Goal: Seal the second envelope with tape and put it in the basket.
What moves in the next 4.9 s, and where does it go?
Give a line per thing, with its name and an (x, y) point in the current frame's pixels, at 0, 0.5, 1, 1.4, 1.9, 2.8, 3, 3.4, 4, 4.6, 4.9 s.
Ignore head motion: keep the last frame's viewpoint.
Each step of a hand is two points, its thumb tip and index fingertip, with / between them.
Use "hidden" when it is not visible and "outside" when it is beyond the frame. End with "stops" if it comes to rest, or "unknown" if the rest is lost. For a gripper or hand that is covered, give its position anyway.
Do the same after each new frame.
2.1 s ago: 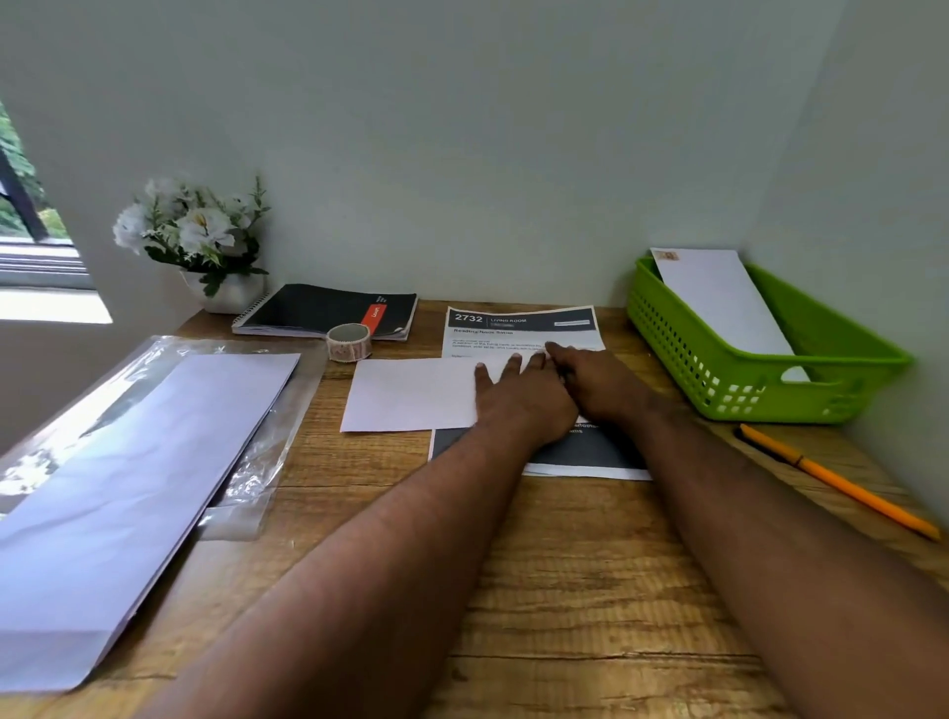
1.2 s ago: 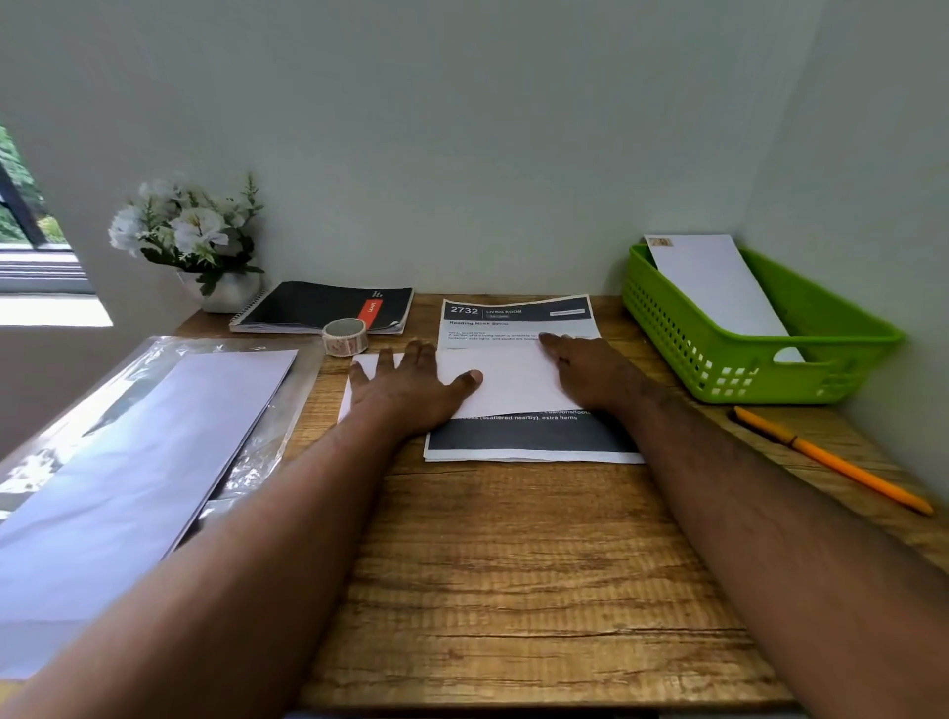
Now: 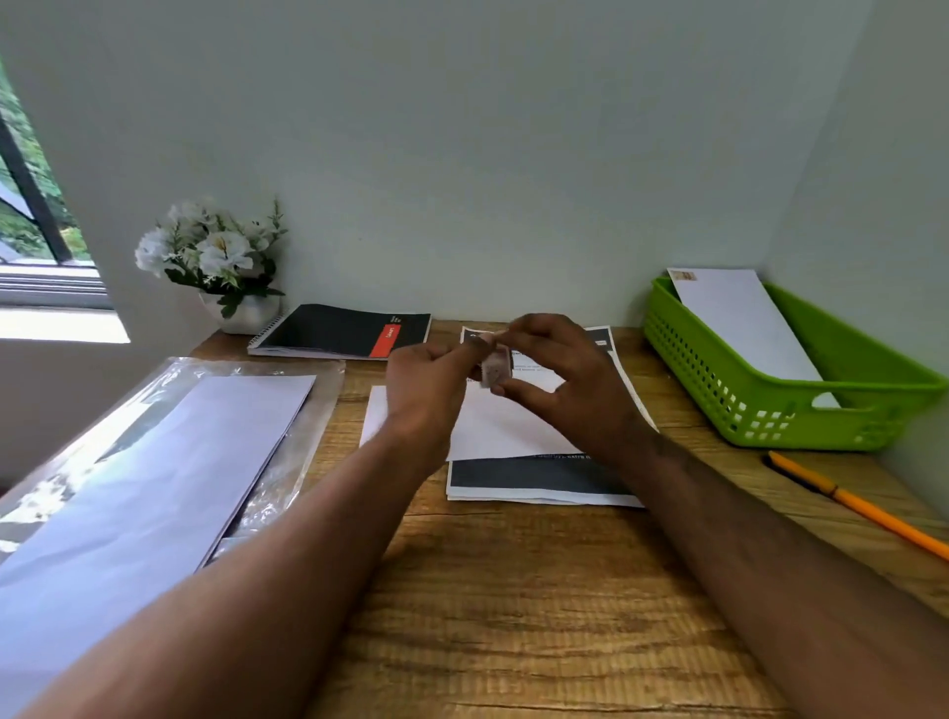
roll of stamp-patterned tape: (492, 363) (491, 378) (435, 356) (396, 358) (389, 361) (376, 365) stops
small stamp sticker: hidden (494, 379) (497, 374) (502, 368) (504, 367) (603, 382) (603, 390) (607, 399) stops
left hand: (486, 333)/(493, 358) (483, 341)/(486, 363) (432, 325)/(434, 342) (391, 349)/(393, 350) (424, 357)/(442, 331) (576, 389)/(573, 374) (571, 387)/(572, 373) (569, 393)/(571, 383) (567, 393)/(575, 383) (566, 394)/(590, 378) (568, 395)/(593, 379)
right hand: (497, 380)/(498, 330) (505, 374)/(499, 357) (500, 356)/(496, 351) (506, 353)/(506, 343) (510, 350)/(510, 343) (604, 375)/(603, 369) (604, 382)/(603, 375) (603, 393)/(604, 389) (599, 393)/(606, 396) (598, 396)/(603, 395) (600, 399)/(611, 400)

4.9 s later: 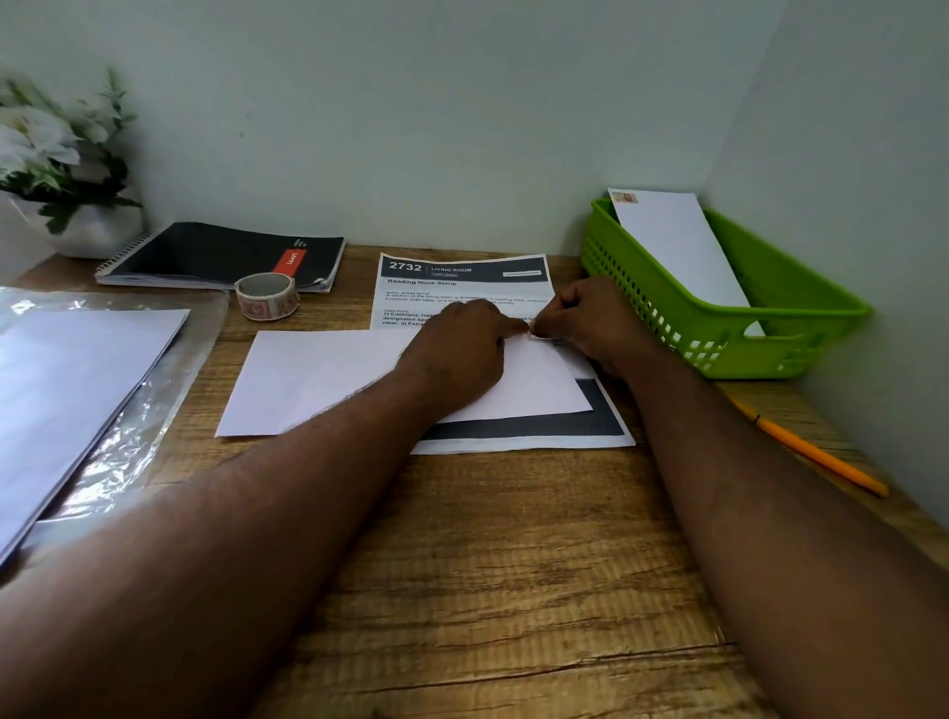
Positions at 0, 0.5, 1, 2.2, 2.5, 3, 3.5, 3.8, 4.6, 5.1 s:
white envelope: (400, 375) (400, 375) (400, 375) (400, 375) (400, 375) (398, 375) (395, 347) (405, 324) (732, 67) (679, 247)
small stamp sticker: (535, 334) (537, 336) (538, 337) (535, 336) (534, 335) (536, 320) (535, 266) (541, 241) outside (636, 170)
left hand: (497, 329)/(524, 311) (494, 330)/(531, 310) (511, 339)/(522, 331) (498, 335)/(518, 330) (491, 328)/(516, 316) (508, 328)/(502, 271) (473, 260)/(472, 253) (456, 246)/(451, 244) (676, 32)/outside (706, 194)/(698, 188)
right hand: (531, 333)/(543, 334) (539, 337)/(551, 335) (532, 333)/(543, 319) (540, 339)/(555, 332) (535, 337)/(547, 330) (524, 339)/(534, 318) (523, 282)/(530, 257) (538, 258)/(546, 242) (771, 182)/(835, 137) (756, 269)/(761, 245)

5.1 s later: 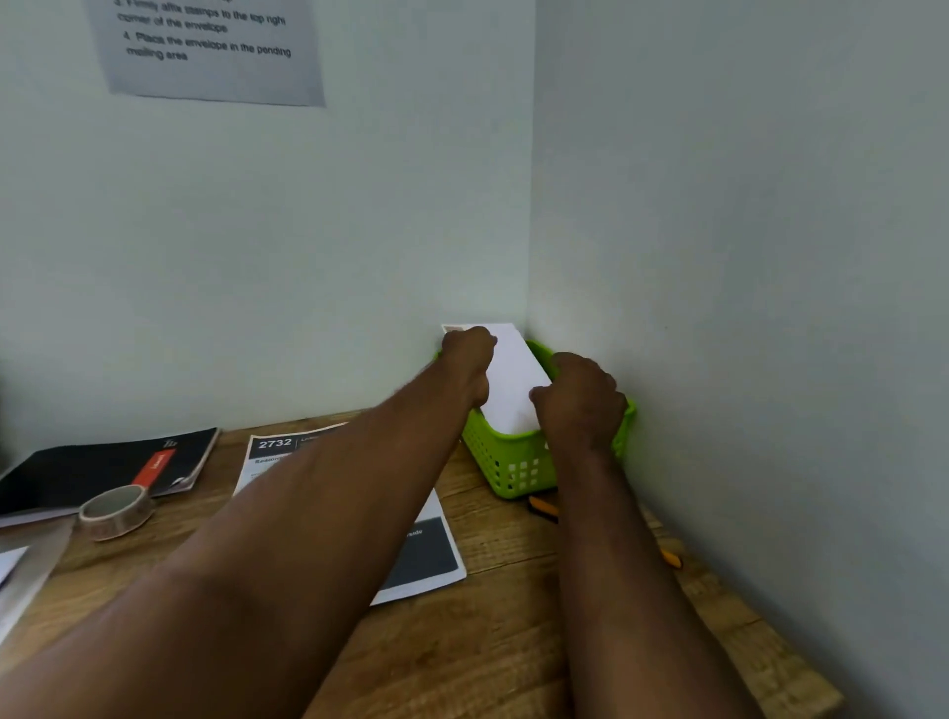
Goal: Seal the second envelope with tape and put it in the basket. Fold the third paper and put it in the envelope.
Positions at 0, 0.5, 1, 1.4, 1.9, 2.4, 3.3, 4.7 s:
small stamp sticker: (452, 329) (467, 344) (457, 345) (448, 346) stops
printed sheet numbered 2732: (408, 526) (408, 526) (408, 526) (306, 529) (289, 576) (300, 547) (317, 543) (336, 538)
left hand: (497, 343)/(492, 338) (515, 363)/(510, 368) (383, 380)/(375, 345) (284, 485)/(298, 461) (299, 480)/(288, 438) (251, 440)/(269, 419) (298, 479)/(307, 492) (303, 476)/(293, 466)
right hand: (551, 390)/(553, 370) (548, 388)/(557, 371) (414, 368)/(414, 374) (318, 519)/(327, 501) (298, 550)/(304, 530) (328, 520)/(328, 488) (359, 487)/(351, 486) (396, 456)/(395, 459)

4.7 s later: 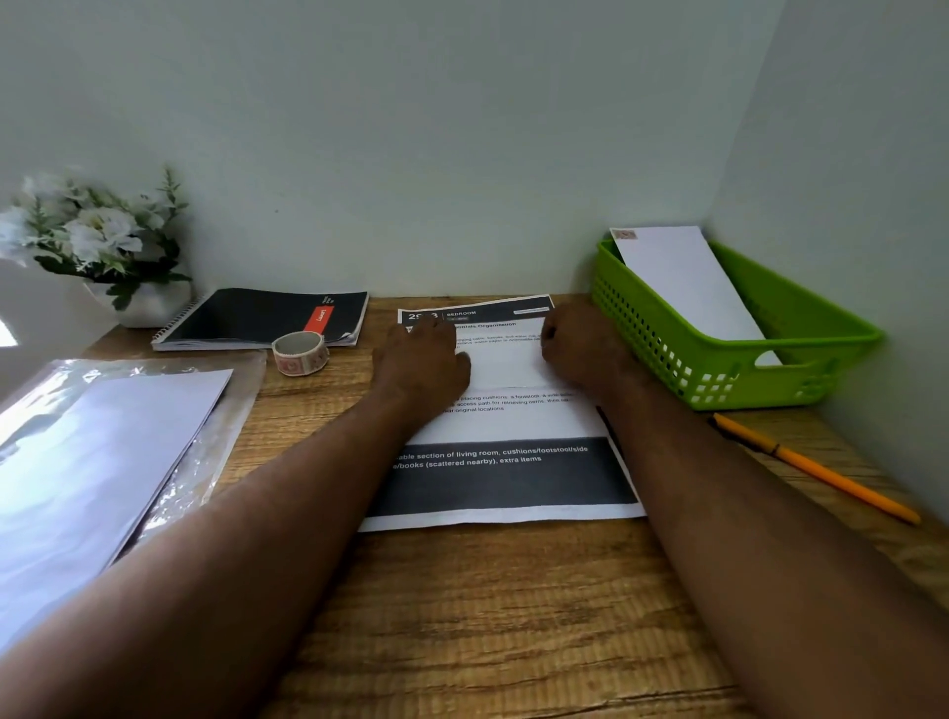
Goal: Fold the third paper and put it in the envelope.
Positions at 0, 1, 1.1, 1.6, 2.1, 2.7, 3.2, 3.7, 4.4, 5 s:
printed sheet numbered 2732: (501, 415) (482, 425) (483, 426) (492, 406) (487, 354) (482, 372) (474, 367) (484, 369) (483, 372) (480, 347)
left hand: (459, 351)/(445, 339) (471, 319)/(473, 323) (468, 322)/(463, 335) (428, 308)/(428, 297) (452, 304)/(455, 300) (459, 351)/(471, 344) (434, 360)/(432, 341) (424, 345)/(420, 333) (446, 329)/(457, 291) (458, 340)/(470, 345)
right hand: (551, 347)/(546, 350) (490, 331)/(478, 327) (489, 331)/(481, 332) (522, 319)/(517, 321) (518, 297)/(510, 294) (498, 353)/(481, 346) (511, 352)/(499, 341) (552, 345)/(546, 329) (505, 332)/(495, 300) (504, 356)/(491, 353)

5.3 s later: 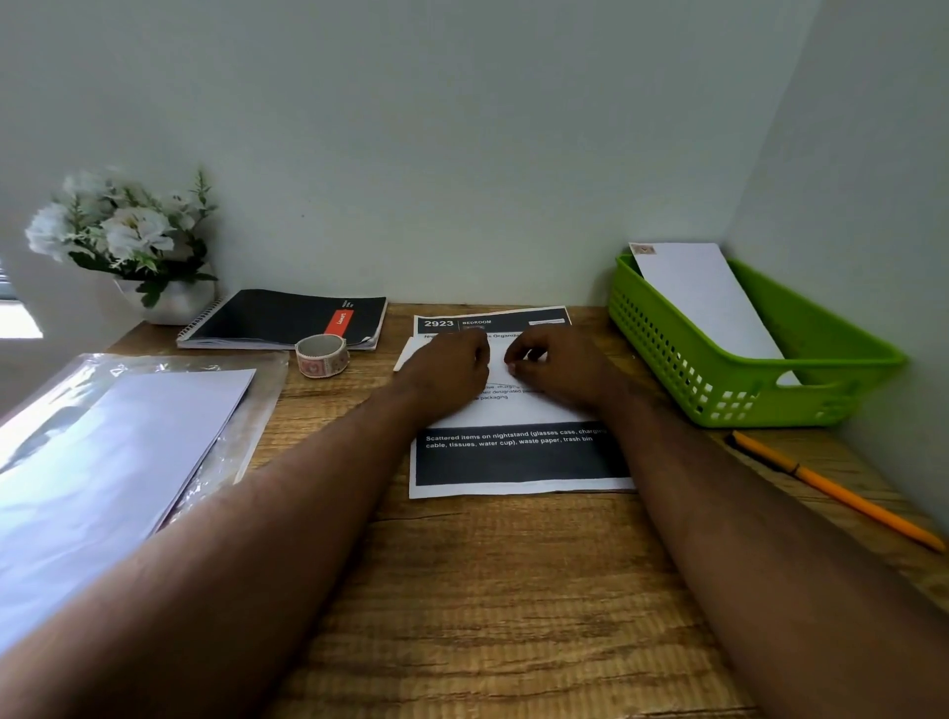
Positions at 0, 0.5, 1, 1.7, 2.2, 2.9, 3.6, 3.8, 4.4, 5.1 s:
printed sheet numbered 2732: (498, 357) (498, 366) (516, 361) (490, 361) (485, 361) (502, 352) (504, 366) (507, 365) (476, 367) (505, 356)
white envelope: (101, 471) (101, 471) (101, 471) (101, 471) (101, 471) (101, 471) (101, 471) (101, 471) (101, 471) (117, 532)
left hand: (477, 358)/(481, 359) (490, 361)/(484, 349) (486, 361)/(484, 335) (464, 357)/(456, 335) (445, 346)/(451, 318) (482, 324)/(483, 322) (491, 361)/(487, 334) (493, 361)/(488, 334) (477, 373)/(448, 340) (215, 426)/(152, 437)
right hand: (513, 364)/(504, 362) (507, 361)/(492, 349) (563, 356)/(559, 351) (514, 356)/(514, 344) (517, 360)/(510, 339) (519, 366)/(508, 364) (522, 355)/(517, 337) (546, 353)/(547, 345) (508, 360)/(505, 338) (327, 454)/(316, 416)

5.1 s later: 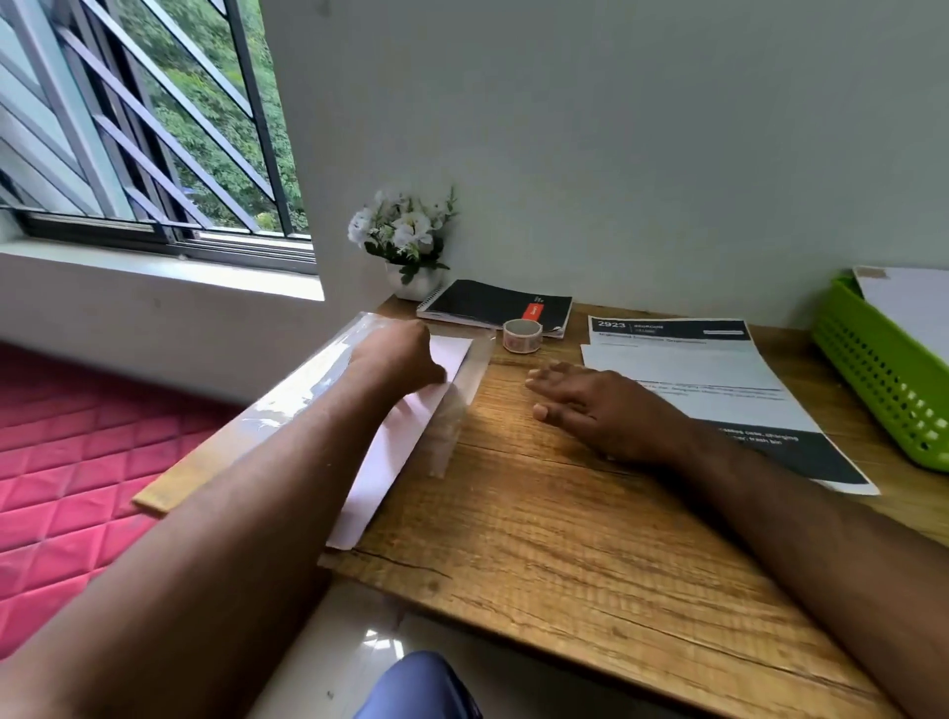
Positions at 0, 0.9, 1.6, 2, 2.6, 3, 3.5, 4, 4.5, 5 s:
printed sheet numbered 2732: (667, 363) (667, 363) (667, 363) (667, 363) (667, 363) (667, 363) (667, 363) (667, 363) (677, 356) (701, 287)
white envelope: (400, 422) (574, 265) (568, 288) (547, 277) (539, 301) (548, 295) (525, 300) (545, 293) (530, 301) (528, 302)
left hand: (447, 373)/(410, 372) (511, 177)/(500, 207) (562, 296)/(535, 275) (517, 247)/(580, 267) (492, 256)/(544, 270) (501, 256)/(572, 273) (428, 240)/(485, 247) (501, 251)/(551, 258) (473, 262)/(519, 261) (469, 260)/(514, 260)
right hand: (534, 405)/(522, 378) (621, 303)/(627, 257) (630, 340)/(640, 300) (634, 348)/(619, 331) (590, 362)/(596, 337) (593, 380)/(584, 332) (578, 418)/(573, 338) (586, 404)/(583, 319) (656, 384)/(661, 358) (752, 276)/(743, 286)

